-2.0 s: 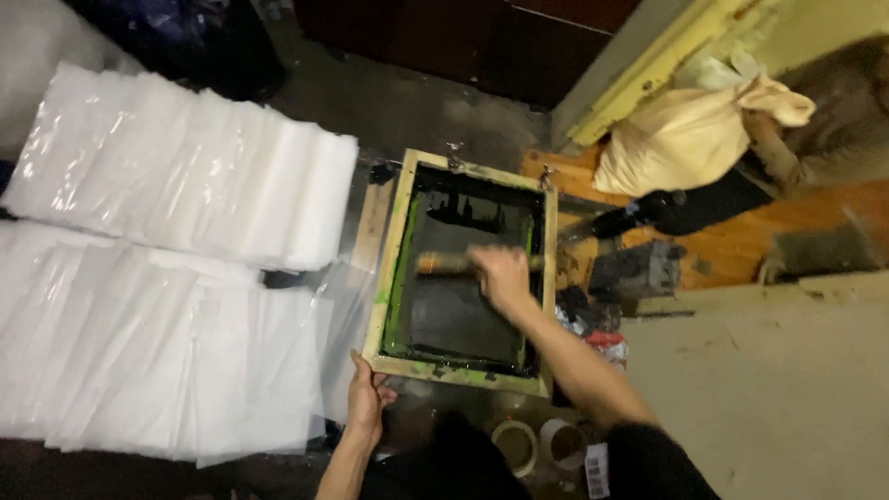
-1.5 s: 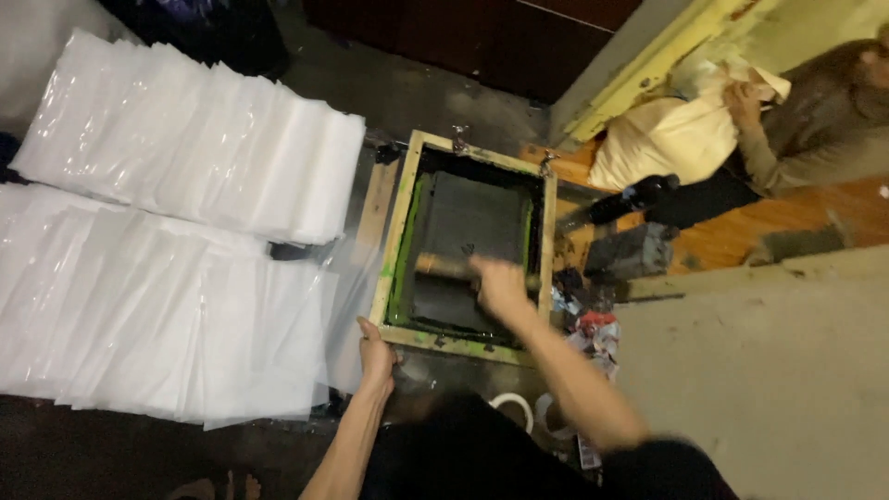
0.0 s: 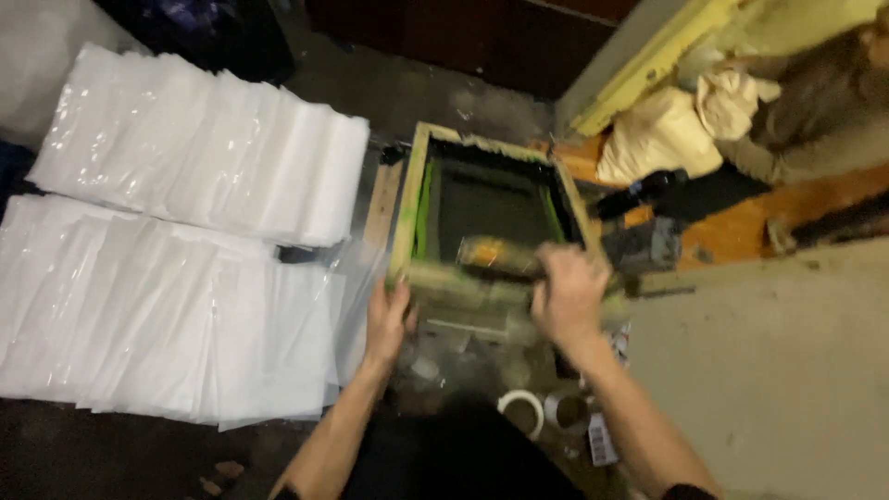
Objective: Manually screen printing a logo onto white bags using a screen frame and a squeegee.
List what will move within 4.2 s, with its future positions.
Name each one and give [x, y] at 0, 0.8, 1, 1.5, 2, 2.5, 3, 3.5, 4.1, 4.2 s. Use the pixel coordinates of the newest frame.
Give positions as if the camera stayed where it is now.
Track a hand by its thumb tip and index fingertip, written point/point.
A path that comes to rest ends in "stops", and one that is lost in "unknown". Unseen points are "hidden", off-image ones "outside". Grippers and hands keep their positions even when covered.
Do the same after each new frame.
wooden screen printing frame: [493, 222] [561, 147] [567, 142] [558, 145] [550, 144] [520, 186] [464, 249] [466, 241] [460, 234] [463, 247]
wooden squeegee: [521, 261] [606, 71] [607, 67] [604, 86] [593, 87] [572, 156] [487, 192] [481, 295] [486, 185] [480, 223]
white plastic bag: [469, 314] [237, 253] [158, 248] [192, 248] [192, 248] hidden hidden hidden hidden hidden
white plastic bag: [354, 312] [354, 312] [354, 312] [433, 290] [474, 258] [469, 277] hidden hidden hidden hidden
left hand: [404, 287]/[409, 277] [191, 288]/[193, 304] [235, 296]/[188, 277] [434, 329]/[439, 303] [488, 300]/[482, 268] [465, 289]/[448, 260] [407, 343]/[386, 344] [403, 341]/[379, 341] [397, 340]/[378, 334] [400, 338]/[382, 343]
right hand: [544, 287]/[542, 254] [626, 113]/[656, 62] [622, 106]/[653, 65] [613, 114]/[644, 61] [605, 120]/[634, 72] [587, 201]/[602, 163] [482, 209]/[484, 180] [477, 319]/[480, 291] [485, 208]/[483, 178] [479, 240]/[475, 213]

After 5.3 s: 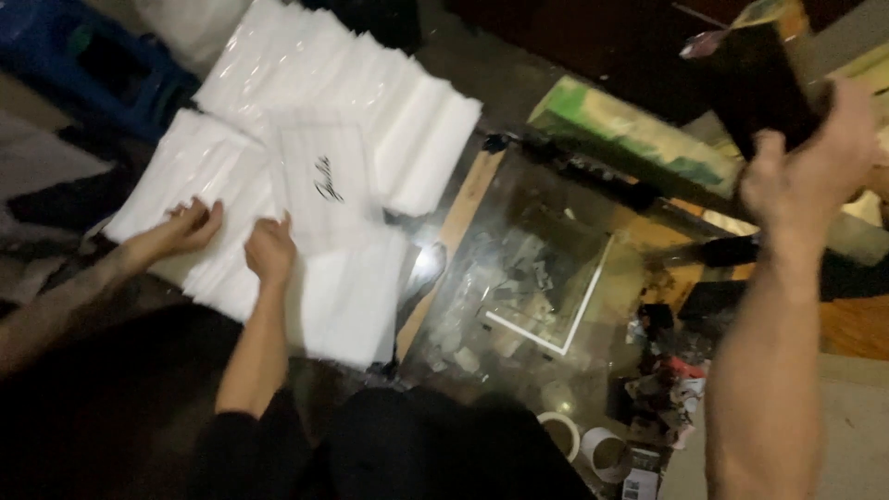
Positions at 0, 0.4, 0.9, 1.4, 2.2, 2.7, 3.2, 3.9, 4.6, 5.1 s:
wooden screen printing frame: [688, 174] [707, 172] [697, 159] [674, 177] [625, 210] [544, 248] [544, 255] [545, 242] [593, 235] [661, 192]
wooden squeegee: [761, 81] [767, 91] [760, 95] [744, 114] [688, 183] [600, 184] [537, 318] [563, 251] [619, 281] [751, 136]
white plastic bag: [322, 178] [284, 180] [284, 180] hidden hidden hidden hidden hidden hidden hidden
white plastic bag: [354, 299] [351, 303] [364, 324] [534, 266] [528, 301] [528, 301] [528, 301] [528, 301] [528, 301] [520, 263]
left hand: [287, 215]/[280, 224] [379, 322]/[383, 292] [393, 308]/[390, 285] [570, 299]/[569, 265] [545, 297]/[517, 265] [467, 334]/[451, 312] [462, 342]/[442, 323] [461, 326]/[438, 307] [506, 282]/[492, 248] [460, 267]/[459, 277]
right hand: [771, 137]/[821, 85] [774, 133]/[828, 79] [760, 116]/[818, 69] [743, 142]/[791, 103] [680, 234]/[713, 202] [593, 206]/[592, 183] [532, 332]/[536, 302] [561, 264]/[562, 242] [636, 320]/[649, 279] [753, 189]/[803, 135]

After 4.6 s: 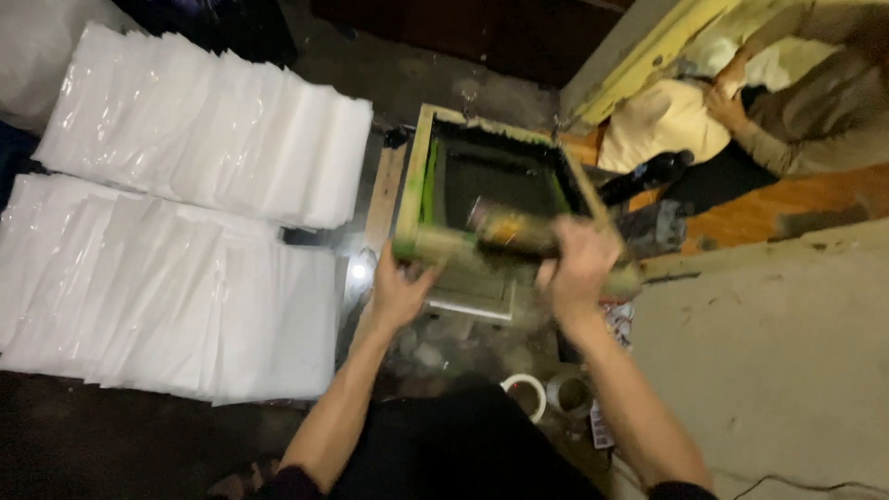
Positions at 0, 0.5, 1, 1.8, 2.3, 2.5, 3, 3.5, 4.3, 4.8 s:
wooden screen printing frame: [503, 201] [546, 146] [534, 128] [559, 138] [551, 131] [552, 132] [481, 218] [469, 234] [468, 221] [482, 213]
wooden squeegee: [535, 236] [601, 82] [594, 59] [588, 69] [588, 77] [590, 77] [499, 279] [487, 229] [488, 188] [506, 269]
white plastic bag: [465, 289] [449, 248] [171, 246] [315, 192] [315, 192] [315, 192] hidden hidden hidden hidden
white plastic bag: hidden hidden [291, 338] [469, 259] [476, 242] [475, 242] hidden hidden hidden hidden
left hand: [438, 266]/[416, 238] [393, 267]/[395, 277] [231, 304]/[186, 285] [496, 289]/[494, 258] [496, 276]/[499, 247] [496, 275]/[499, 246] [437, 317]/[425, 317] [422, 325]/[414, 333] [419, 325]/[411, 318] [430, 312]/[431, 304]
right hand: [559, 266]/[559, 227] [614, 126]/[637, 73] [628, 127]/[621, 109] [610, 110]/[635, 59] [604, 107]/[634, 51] [607, 107]/[634, 50] [510, 283]/[506, 259] [489, 243]/[486, 218] [494, 199]/[486, 182] [523, 283]/[513, 254]

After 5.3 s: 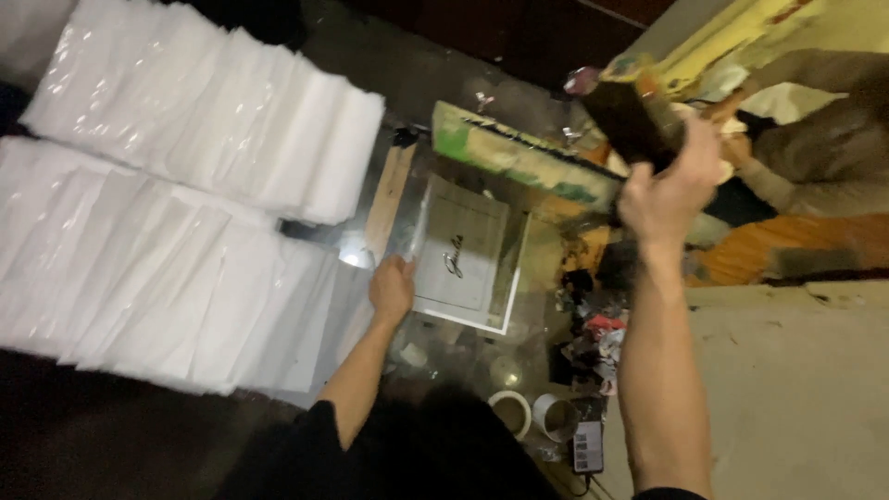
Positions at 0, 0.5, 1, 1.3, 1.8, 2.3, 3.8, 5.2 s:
wooden screen printing frame: [569, 178] [572, 150] [593, 160] [584, 161] [578, 159] [487, 229] [466, 241] [567, 126]
wooden squeegee: [639, 118] [644, 85] [640, 93] [638, 96] [630, 95] [501, 291] [485, 238] [644, 57]
white plastic bag: [458, 254] [166, 201] [183, 211] [183, 211] hidden hidden hidden hidden
white plastic bag: [292, 322] [292, 322] [428, 298] [478, 248] [481, 249] hidden hidden [123, 186]
left hand: [406, 263]/[400, 272] [241, 270]/[193, 243] [444, 322]/[454, 297] [499, 279]/[501, 254] [504, 282]/[504, 256] [417, 324]/[395, 296] [401, 329]/[373, 328] [162, 274]/[111, 263]
right hand: [649, 167]/[673, 118] [657, 119]/[684, 121] [652, 126]/[684, 93] [648, 137]/[679, 99] [641, 132]/[676, 98] [510, 296]/[507, 272] [478, 258]/[483, 229] [664, 131]/[665, 108]

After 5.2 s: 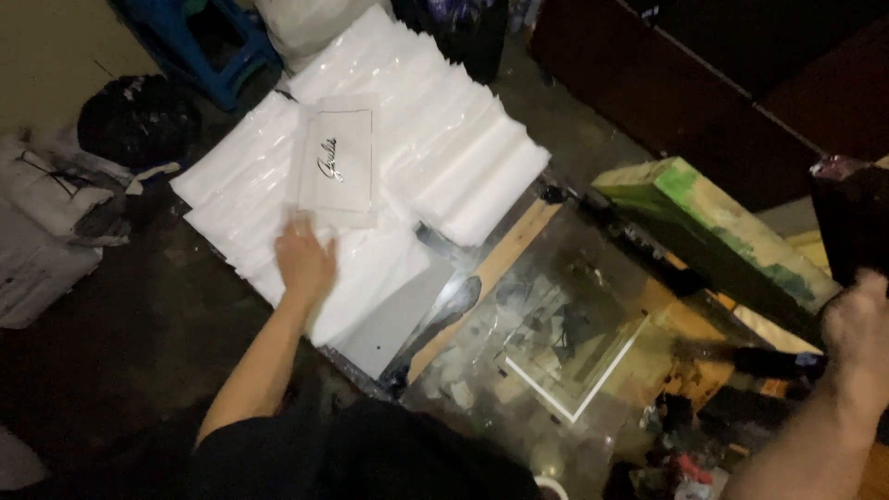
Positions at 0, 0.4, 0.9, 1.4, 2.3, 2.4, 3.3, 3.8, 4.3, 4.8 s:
wooden screen printing frame: [729, 250] [752, 262] [798, 286] [794, 283] [590, 319] [591, 314] [590, 309] [625, 314] [769, 298] [779, 274]
wooden squeegee: [854, 215] [880, 227] [880, 246] [872, 239] [636, 280] [636, 279] [626, 282] [615, 382] [868, 252] outside
white plastic bag: [392, 317] [452, 348] [557, 331] [582, 329] hidden hidden hidden hidden [561, 318] [342, 196]
left hand: [332, 235]/[304, 212] [447, 361]/[461, 338] [573, 362]/[572, 321] [599, 363]/[594, 319] [491, 374]/[475, 355] [492, 367]/[479, 350] [469, 370]/[459, 337] [522, 356]/[503, 334] [508, 312]/[501, 319] [358, 200]/[336, 179]
right hand: [850, 298]/[861, 275] [872, 275]/outside [871, 290]/outside [869, 287]/outside [616, 289]/[636, 265] [622, 293]/[637, 268] [627, 291]/[631, 272] [613, 410]/[630, 379] [854, 307]/outside [888, 282]/outside

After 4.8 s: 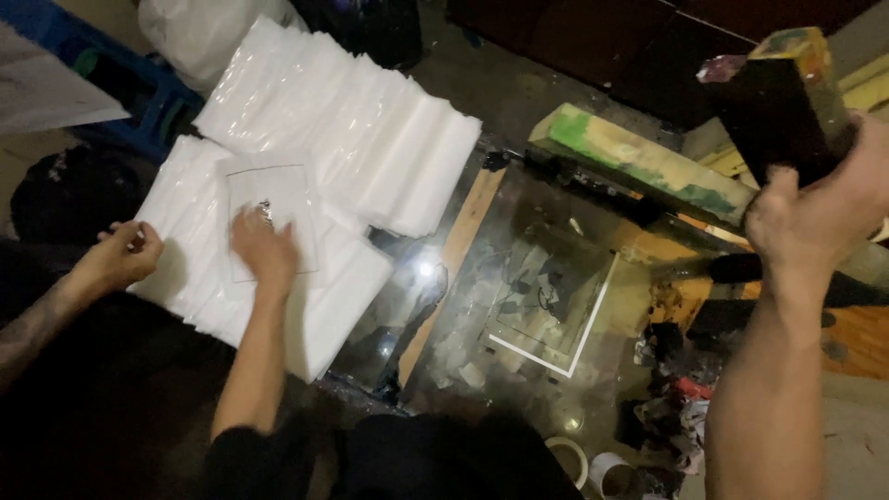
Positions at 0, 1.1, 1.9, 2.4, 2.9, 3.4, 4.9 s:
wooden screen printing frame: [688, 187] [693, 187] [702, 186] [697, 183] [644, 170] hidden [680, 164]
wooden squeegee: [781, 108] [753, 99] [760, 106] [756, 105] hidden hidden [744, 100]
white plastic bag: [424, 174] [458, 226] [520, 281] [547, 281] stops
dark cloth rag: hidden hidden hidden hidden [657, 412] [654, 400] [603, 291]
left hand: [289, 222]/[259, 207] [472, 258]/[472, 226] [532, 319]/[533, 284] [562, 326]/[558, 284] [633, 418]/[647, 385] [645, 390]/[635, 389] [610, 276]/[594, 240]
right hand: [786, 168]/[832, 122] [754, 164]/[801, 117] [768, 155]/[821, 110] [763, 153]/[813, 109] [745, 204]/[772, 212] unknown

